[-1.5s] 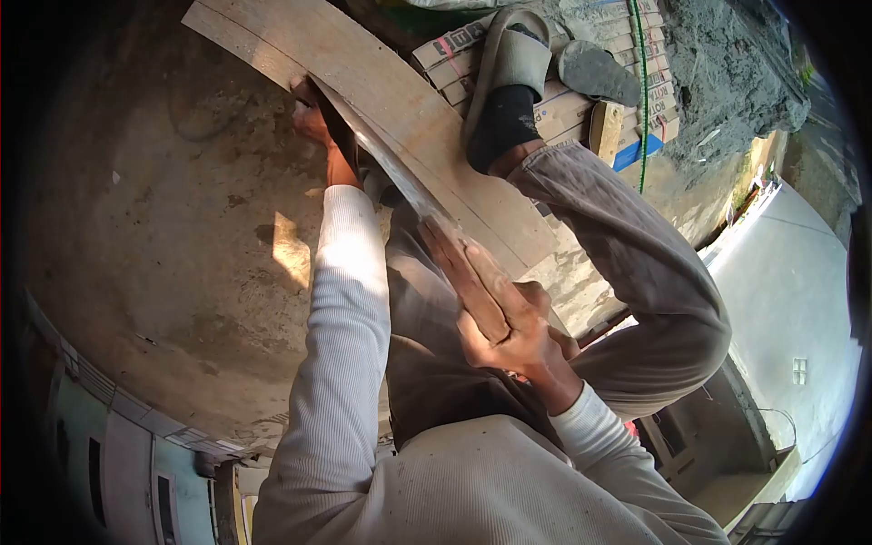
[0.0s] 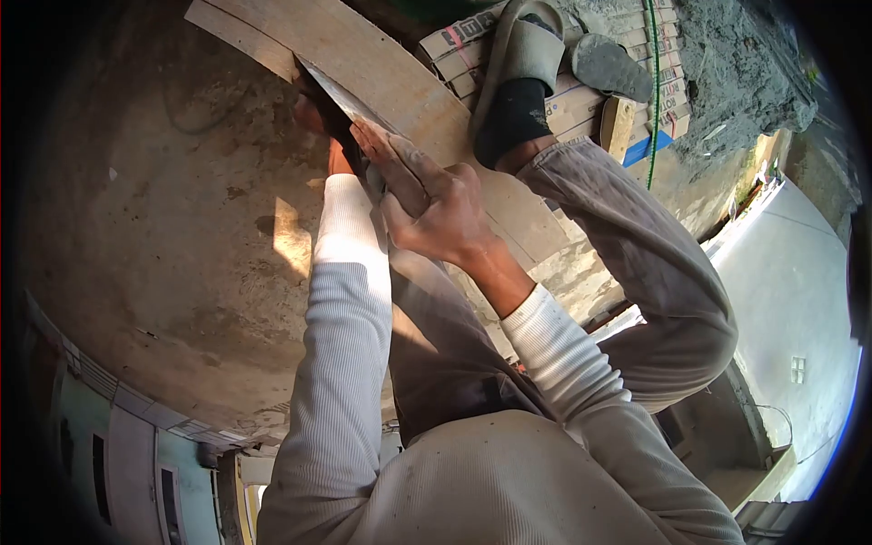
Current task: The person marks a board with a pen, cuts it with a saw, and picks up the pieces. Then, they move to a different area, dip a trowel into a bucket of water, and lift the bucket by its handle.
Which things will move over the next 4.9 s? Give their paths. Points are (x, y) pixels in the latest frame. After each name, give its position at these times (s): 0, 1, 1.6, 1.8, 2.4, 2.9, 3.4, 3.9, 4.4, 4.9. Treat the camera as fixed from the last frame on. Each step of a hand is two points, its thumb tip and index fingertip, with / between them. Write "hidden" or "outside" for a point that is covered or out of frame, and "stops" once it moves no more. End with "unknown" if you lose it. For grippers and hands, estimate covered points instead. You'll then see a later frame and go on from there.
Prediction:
hand saw with wooden handle: (368, 139) (381, 145) (402, 169) (400, 174) (488, 266) (480, 259) (477, 257) (404, 182) (368, 169) (405, 168)
left hand: (308, 67)/(329, 80) (303, 77)/(333, 84) (331, 98)/(355, 110) (331, 100)/(357, 115) (341, 88)/(349, 105) (334, 94)/(349, 114) (332, 99)/(342, 116) (359, 115)/(383, 126) (335, 100)/(358, 102) (339, 101)/(358, 105)
right hand: (423, 211)/(408, 175) (412, 208)/(409, 166) (460, 252)/(453, 205) (469, 270)/(460, 220) (516, 317)/(507, 280) (503, 305)/(497, 263) (505, 320)/(499, 275) (445, 245)/(426, 205) (419, 227)/(397, 181) (455, 249)/(443, 205)

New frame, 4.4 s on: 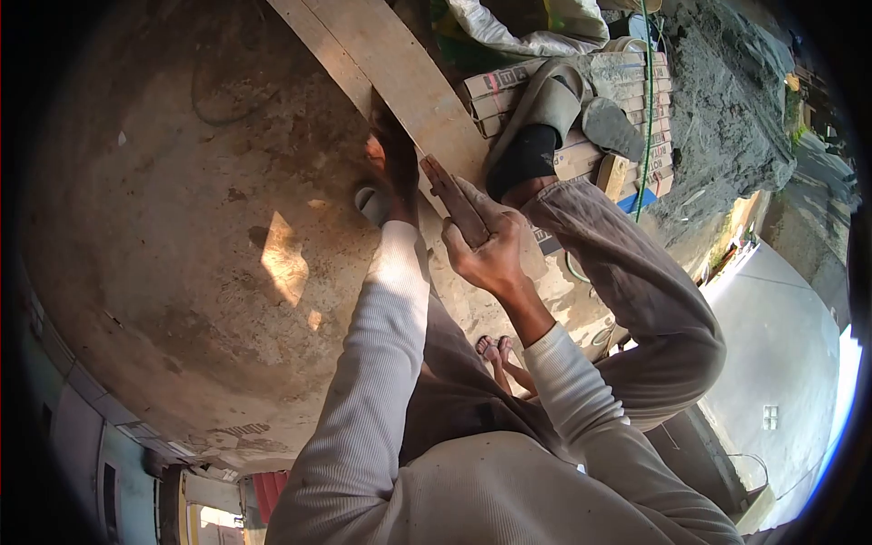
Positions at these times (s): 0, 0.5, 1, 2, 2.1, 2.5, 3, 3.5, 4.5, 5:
hand saw with wooden handle: (425, 166) (446, 179) (441, 178) (445, 182) (476, 231) (445, 193) (430, 155) (452, 181) (471, 202) (493, 239)
left hand: (380, 114)/(395, 123) (384, 116)/(394, 125) (379, 111)/(390, 131) (384, 116)/(386, 136) (379, 119)/(383, 140) (376, 112)/(386, 133) (352, 76)/(359, 98) (384, 118)/(400, 129) (390, 110)/(393, 123) (379, 116)/(384, 134)
right hand: (459, 225)/(448, 181) (477, 258)/(473, 216) (478, 255)/(467, 219) (474, 274)/(473, 242) (499, 297)/(497, 261) (465, 257)/(459, 220) (458, 206)/(450, 162) (486, 260)/(481, 209) (499, 288)/(502, 242) (518, 309)/(518, 275)

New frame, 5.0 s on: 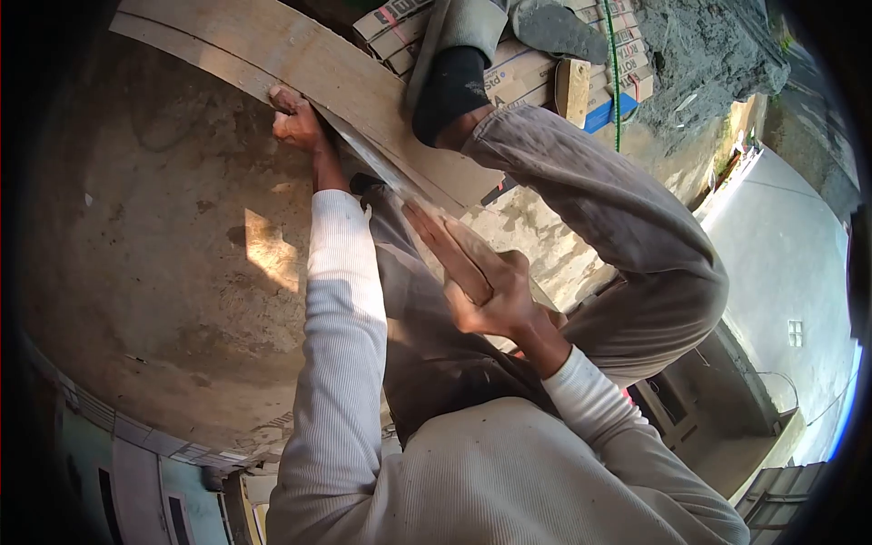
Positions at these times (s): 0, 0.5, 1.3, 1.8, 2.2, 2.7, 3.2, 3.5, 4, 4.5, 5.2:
hand saw with wooden handle: (406, 198) (375, 164) (381, 164) (420, 202) (402, 181) (363, 170) (479, 266) (411, 194) (412, 198) (396, 185) (393, 195)
left hand: (285, 94)/(298, 109) (287, 98)/(302, 107) (313, 112)/(348, 119) (316, 109)/(333, 117) (315, 106)/(336, 125) (293, 101)/(303, 114) (316, 119)/(341, 128) (318, 116)/(346, 127) (318, 115)/(336, 128) (320, 122)/(335, 122) (331, 128)/(350, 132)
right hand: (457, 274)/(446, 234) (411, 233)/(396, 191) (442, 250)/(427, 211) (472, 281)/(461, 243) (442, 247)/(437, 213) (409, 223)/(382, 173) (518, 317)/(503, 298) (464, 271)/(459, 241) (460, 268)/(448, 222) (440, 262)/(424, 210) (450, 279)/(430, 235)

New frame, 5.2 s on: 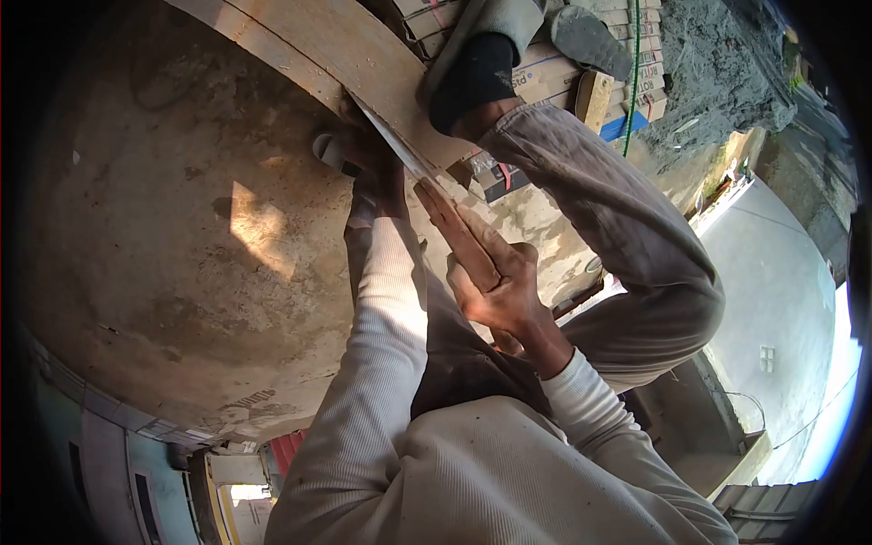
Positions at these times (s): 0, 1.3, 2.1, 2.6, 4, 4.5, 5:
hand saw with wooden handle: (421, 180) (430, 188) (439, 197) (442, 198) (439, 185) (477, 291) hidden
narrow plywood strip: hidden hidden hidden hidden (349, 110) (259, 148) (174, 181)
left hand: (350, 102)/(366, 109) (347, 101)/(377, 111) (366, 112)/(399, 127) (361, 120)/(405, 134) (359, 119)/(387, 131) (313, 182)/(315, 190) (235, 235)/(277, 252)
right hand: (469, 274)/(456, 227) (478, 267)/(472, 242) (469, 268)/(471, 221) (478, 276)/(469, 230) (476, 264)/(470, 215) (573, 417)/(588, 357) unknown

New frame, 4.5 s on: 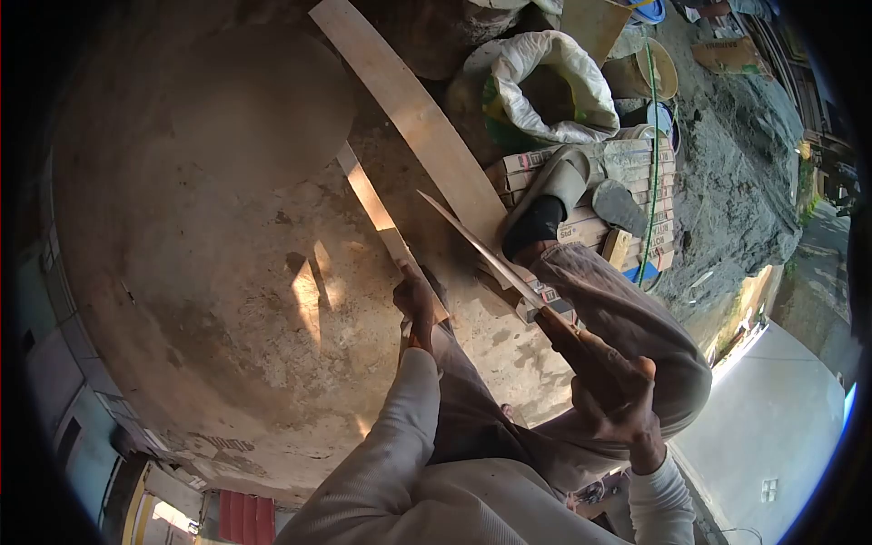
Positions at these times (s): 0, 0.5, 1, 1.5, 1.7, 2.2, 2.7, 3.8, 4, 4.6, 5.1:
hand saw with wooden handle: (534, 302) (634, 140) (613, 103) (704, 111) (796, 131) hidden hidden (768, 146) (751, 142) (774, 105) (690, 24)
wide plywood board: (416, 120) (416, 120) (416, 120) (416, 120) (416, 120) (416, 120) hidden (448, 171) (440, 182) (415, 199) (357, 222)
narrow plywood strip: (381, 222) (330, 206) (328, 153) (453, 75) (474, 69) (584, 36) (619, 55) (572, 25) (563, 21) stops
left hand: (411, 262)/(405, 272) (359, 266)/(372, 297) (319, 321)/(317, 360) (241, 320)/(227, 328) (185, 236)/(148, 253) outside outside (506, 209)/(496, 216) (495, 241)/(485, 251) (457, 268)/(457, 264) (394, 271)/(385, 258)
right hand: (579, 394)/(586, 341) (721, 270)/(730, 192) (717, 343)/(711, 229) (672, 362)/(678, 304) (718, 370)/(722, 298) unknown

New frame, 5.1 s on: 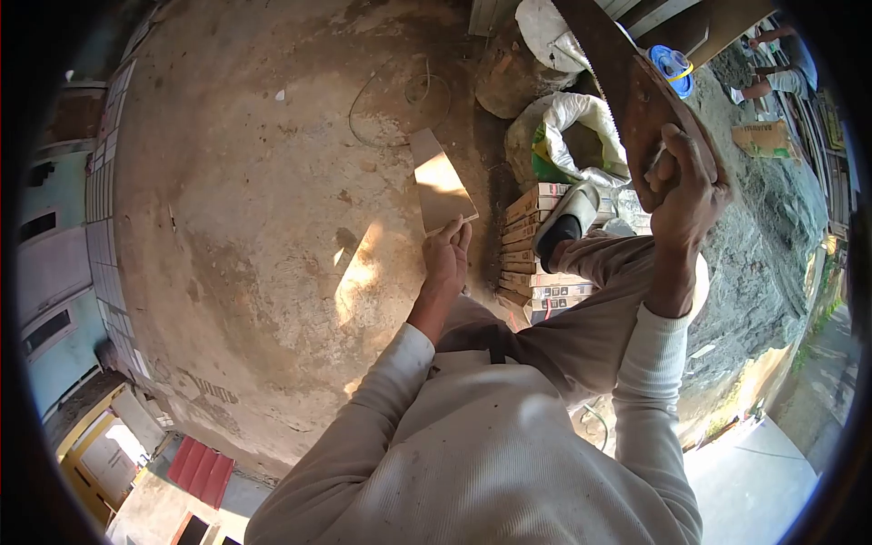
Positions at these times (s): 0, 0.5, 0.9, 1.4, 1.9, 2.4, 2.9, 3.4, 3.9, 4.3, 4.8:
hand saw with wooden handle: (640, 95) (620, 96) (607, 95) (751, 189) (627, 287) (580, 253) (578, 262) stops
wide plywood board: (441, 184) (434, 170) (428, 171) (415, 196) (418, 205) (419, 226) (450, 301) (593, 416) (521, 443) (487, 438) (489, 444)
left hand: (457, 219)/(452, 212) (451, 193)/(441, 185) (441, 190)/(434, 183) (399, 227)/(402, 221) (396, 257)/(395, 250) (412, 289)/(407, 276) (393, 423)/(393, 399) (444, 462)/(444, 453) (469, 468)/(466, 461) (479, 470)/(474, 463) (483, 481)/(479, 475)
right hand: (673, 131)/(668, 119) (647, 122)/(640, 133) (639, 124)/(631, 129) (770, 285)/(796, 249) (613, 328)/(630, 321) (535, 285)/(560, 273) (440, 374)/(440, 351) (529, 448)/(518, 438) (514, 453)/(511, 437) (488, 443)/(488, 430) (488, 437)/(483, 422)

